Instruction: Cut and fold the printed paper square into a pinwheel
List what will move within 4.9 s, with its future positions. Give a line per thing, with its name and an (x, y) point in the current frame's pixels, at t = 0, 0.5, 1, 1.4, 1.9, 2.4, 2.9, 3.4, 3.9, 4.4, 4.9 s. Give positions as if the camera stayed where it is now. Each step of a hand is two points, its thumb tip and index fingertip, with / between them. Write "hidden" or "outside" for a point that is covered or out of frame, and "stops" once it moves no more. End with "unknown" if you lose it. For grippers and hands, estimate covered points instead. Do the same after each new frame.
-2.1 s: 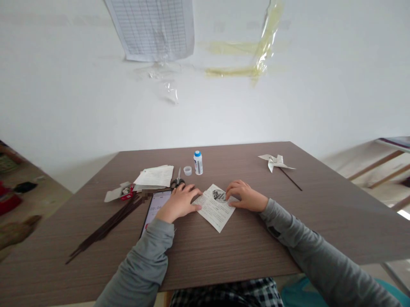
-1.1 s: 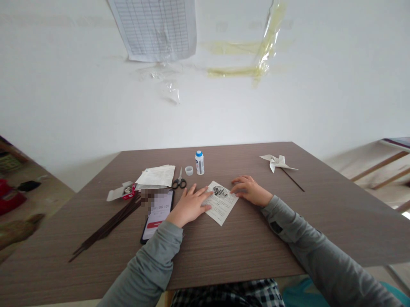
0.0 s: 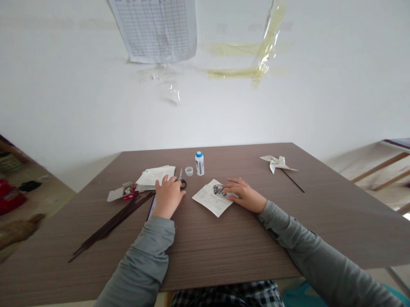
black-handled scissors: (180, 180) (180, 180) (182, 178) (188, 171) (206, 179) (216, 190) (217, 191) (229, 189) (236, 186) stops
left hand: (181, 191)/(183, 189) (175, 189)/(178, 190) (177, 185)/(181, 187) (185, 180)/(190, 182) (205, 188)/(208, 192) (213, 200)/(215, 203) (208, 202)/(210, 194) (207, 204)/(209, 196) (207, 202)/(208, 196) (204, 199)/(204, 194) (197, 190)/(200, 191)
right hand: (226, 199)/(220, 195) (227, 197)/(222, 195) (227, 195)/(222, 193) (227, 193)/(223, 191) (226, 188)/(222, 187) (221, 194)/(219, 195) (225, 194)/(222, 194) (230, 192)/(229, 189) (241, 192)/(239, 191) stops

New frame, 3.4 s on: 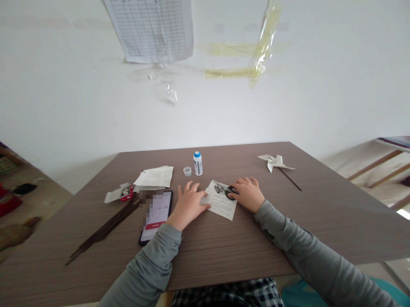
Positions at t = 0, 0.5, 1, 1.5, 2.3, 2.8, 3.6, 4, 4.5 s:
printed paper square: (220, 200) (220, 199) (219, 197) (215, 193) (217, 193) (218, 191) (219, 178) (218, 178) (204, 168)
black-handled scissors: (227, 190) (235, 187) (236, 187) (237, 187) (236, 175) (235, 181) (241, 176) (241, 176) (234, 183)
left hand: (206, 205)/(207, 197) (206, 204)/(207, 197) (203, 201)/(202, 196) (196, 192)/(199, 192) (196, 189)/(199, 189) (197, 189)/(197, 186) (211, 195)/(212, 196) (210, 193)/(212, 196) (207, 185)/(208, 187)
right hand: (229, 194)/(228, 190) (240, 193)/(238, 192) (241, 189)/(238, 190) (240, 191)/(238, 192) (236, 184)/(232, 176) (235, 188)/(231, 181) (234, 183)/(236, 175) (233, 180)/(236, 173) (225, 185)/(228, 185)

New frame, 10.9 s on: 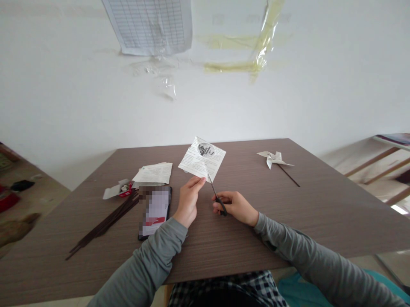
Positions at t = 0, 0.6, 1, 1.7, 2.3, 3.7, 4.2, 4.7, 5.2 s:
printed paper square: (202, 159) (204, 160) (204, 160) (206, 161) (207, 162) (209, 163) stops

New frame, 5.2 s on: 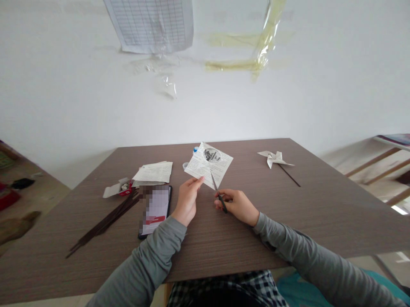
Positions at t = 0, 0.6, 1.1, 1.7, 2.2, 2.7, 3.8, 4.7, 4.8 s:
printed paper square: (209, 165) (203, 166) (216, 177) (216, 178) (218, 171) (214, 170) (195, 163) stops
black-handled scissors: (218, 194) (226, 186) (240, 171) (235, 178) (236, 178) (232, 181) (223, 192) (220, 196) (220, 196)
left hand: (208, 177)/(203, 181) (203, 175)/(199, 179) (206, 185)/(204, 185) (204, 181)/(202, 184) (209, 185)/(210, 187) (214, 185)/(213, 184) (202, 176)/(200, 178) stops
right hand: (209, 205)/(214, 201) (221, 197)/(220, 192) (234, 176)/(234, 169) (231, 182)/(230, 175) (228, 181)/(233, 174) (223, 185)/(228, 177) (218, 196)/(216, 195) (215, 204)/(214, 202) (215, 205)/(214, 201)

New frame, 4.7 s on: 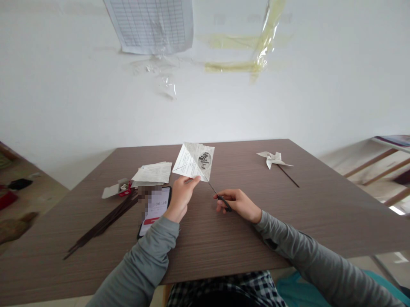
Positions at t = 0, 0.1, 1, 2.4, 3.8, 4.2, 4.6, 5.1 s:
printed paper square: (194, 161) (194, 160) (194, 161) (196, 162) (201, 163) stops
left hand: (202, 175)/(198, 176) (202, 175)/(199, 176) (201, 175)/(199, 176) (202, 177)/(201, 179) (207, 180)/(206, 181) (208, 180)/(206, 180) stops

